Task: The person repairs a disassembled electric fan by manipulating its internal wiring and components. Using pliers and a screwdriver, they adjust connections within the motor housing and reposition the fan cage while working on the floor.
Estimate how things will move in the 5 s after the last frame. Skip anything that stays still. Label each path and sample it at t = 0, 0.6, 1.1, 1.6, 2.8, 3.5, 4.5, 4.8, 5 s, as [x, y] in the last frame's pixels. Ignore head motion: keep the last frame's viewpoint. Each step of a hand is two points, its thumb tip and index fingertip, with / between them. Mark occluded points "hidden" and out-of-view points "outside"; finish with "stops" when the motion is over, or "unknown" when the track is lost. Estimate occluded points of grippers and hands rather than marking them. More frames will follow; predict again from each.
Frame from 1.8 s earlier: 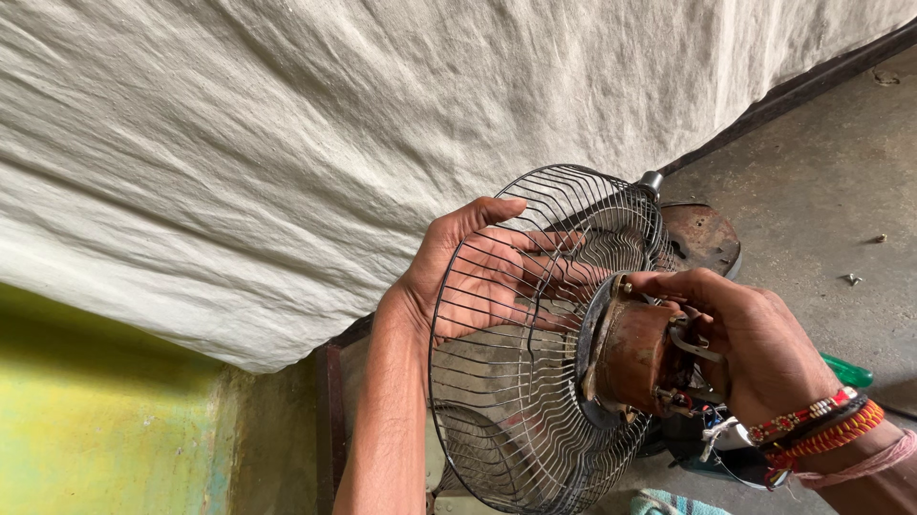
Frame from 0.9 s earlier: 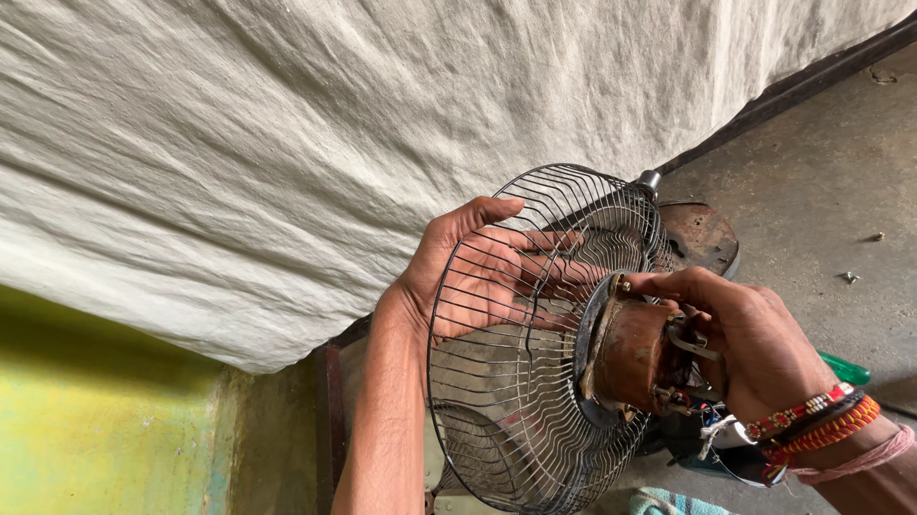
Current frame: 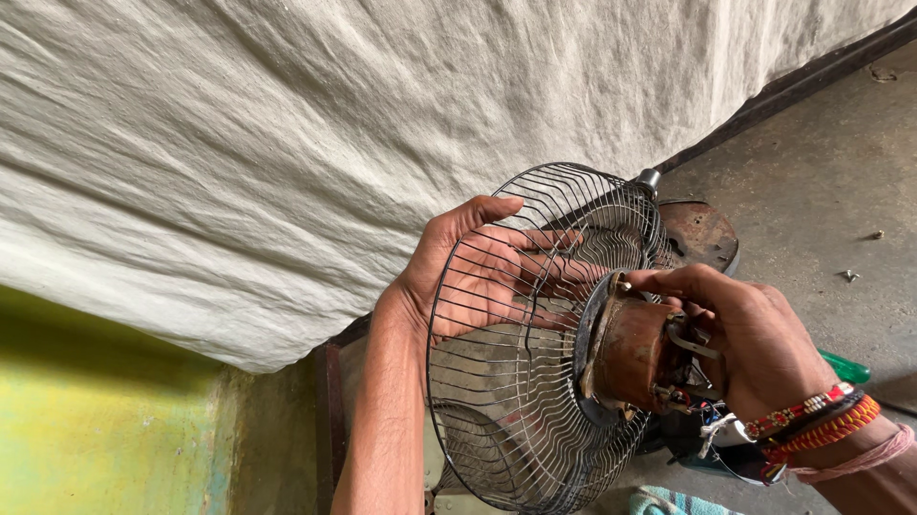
wire-caged electric fan with rusty motor: [587, 346] [590, 348] [590, 352] [590, 350] [593, 340] [611, 356] stops
small metal nut: [625, 286] [628, 291] [625, 294] [631, 281] hidden [569, 164] [557, 170] [552, 172] [546, 172]
short metal bolt: [619, 285] hidden hidden hidden hidden [563, 166] [552, 172] [547, 171] [543, 170]
left hand: [505, 201]/[580, 245] [508, 198]/[577, 245] [506, 204]/[580, 251] [508, 202]/[579, 251] [525, 214]/[543, 228] [585, 218]/[557, 166] [570, 207]/[539, 159] [549, 186]/[547, 167] [546, 187]/[538, 169]
right hand: [677, 277]/[645, 286] [648, 289]/[638, 293] [637, 296]/[645, 297] [668, 273]/[661, 285] [693, 259]/[679, 265] [580, 165]/[588, 157] [567, 177]/[571, 153] [567, 183]/[566, 156] [565, 186]/[559, 162]

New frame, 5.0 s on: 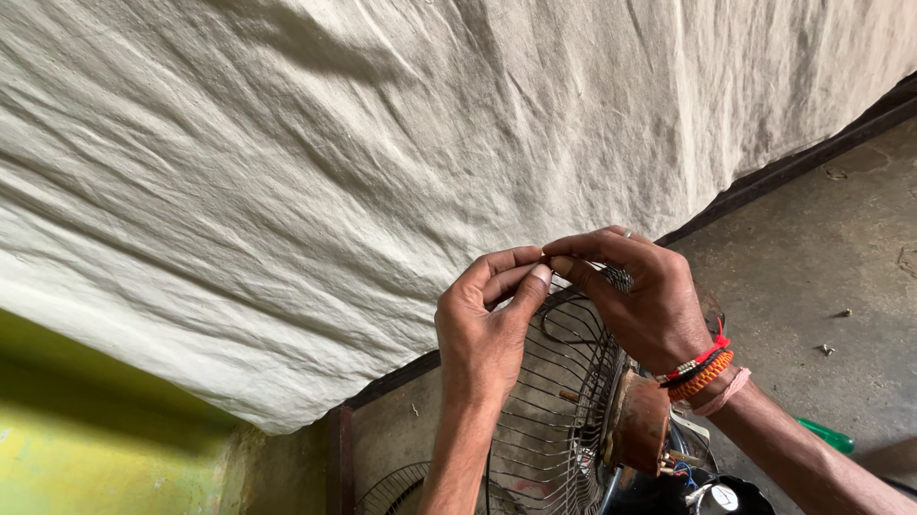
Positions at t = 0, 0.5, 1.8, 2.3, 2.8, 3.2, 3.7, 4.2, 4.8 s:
right hand: [562, 270]/[556, 250] [566, 267]/[556, 249] [601, 259]/[559, 254] [603, 261]/[563, 261] [607, 269]/[566, 255] [603, 270]/[564, 256] [603, 277]/[561, 261] [601, 276]/[566, 256] [592, 271]/[565, 260]

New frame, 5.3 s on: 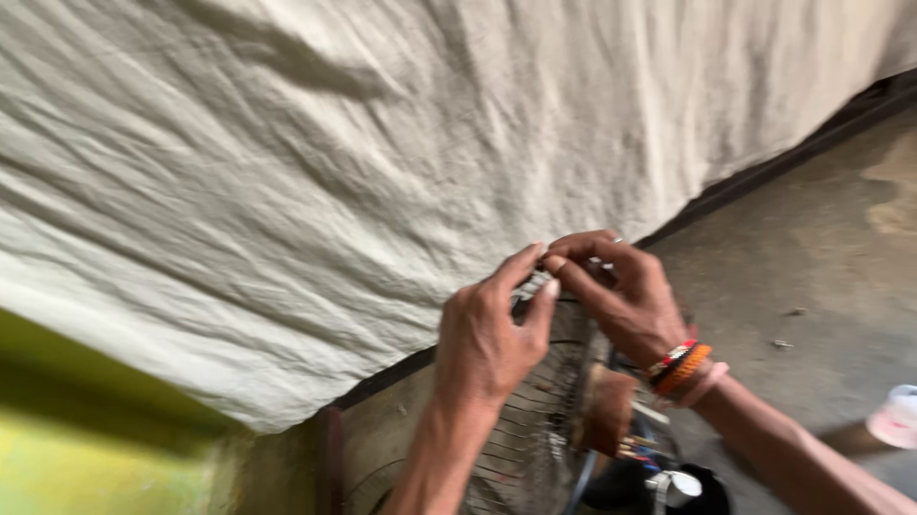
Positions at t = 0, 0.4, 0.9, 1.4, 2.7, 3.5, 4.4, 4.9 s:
wire-caged electric fan with rusty motor: [580, 405] [557, 398] [556, 400] [564, 390] [518, 362] [512, 356] stops
blue-handled pliers: hidden [774, 472] [774, 472] [774, 472] [774, 472] [760, 455] outside [585, 511]
small metal nut: [545, 262] [674, 305] [821, 354] outside stops
short metal bolt: [542, 262] [665, 304] [811, 353] outside stops
left hand: [553, 279]/[539, 244] [556, 294]/[558, 268] [561, 308]/[554, 273] [556, 308]/[548, 270] [503, 279]/[510, 237] [559, 359]/[501, 247] [561, 355]/[504, 246] [565, 353]/[506, 247]
right hand: [558, 265]/[551, 258] [662, 285]/[657, 280] outside outside [573, 435]/[580, 363] [763, 501]/[793, 446] outside outside/[540, 505]

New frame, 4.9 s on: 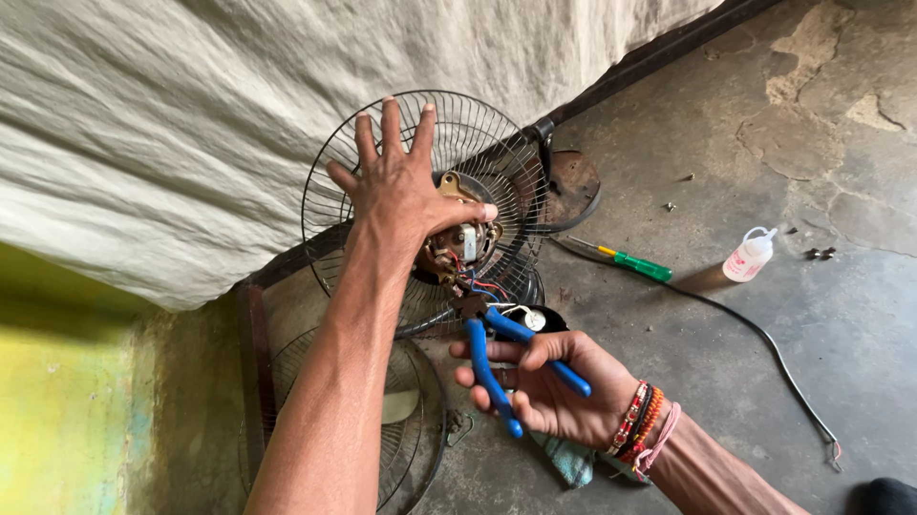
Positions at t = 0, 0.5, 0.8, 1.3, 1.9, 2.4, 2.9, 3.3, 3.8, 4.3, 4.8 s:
wire-caged electric fan with rusty motor: [437, 222] [439, 219] [440, 218] [442, 217] [442, 217] [439, 218] [451, 213] [442, 229] [452, 209] stops
blue-handled pliers: [497, 342] [502, 334] [501, 329] [491, 337] [494, 334] [581, 363] [630, 317] stops
left hand: [492, 219]/[430, 111] [493, 218]/[432, 109] [495, 219]/[433, 108] [498, 220]/[435, 108] [497, 219]/[433, 108] [497, 216]/[431, 103] [510, 206]/[429, 99] [484, 240]/[415, 125] [444, 259]/[422, 139] [445, 252]/[426, 140] [450, 255]/[428, 141]
right hand: [530, 363]/[459, 351] [534, 356]/[459, 347] [534, 346]/[461, 341] [496, 362]/[469, 357] [507, 365]/[505, 367] [603, 397]/[618, 377] [480, 295]/[481, 273] [470, 297]/[480, 285] [485, 281]/[486, 266] [484, 273]/[482, 264] [472, 265]/[486, 261]

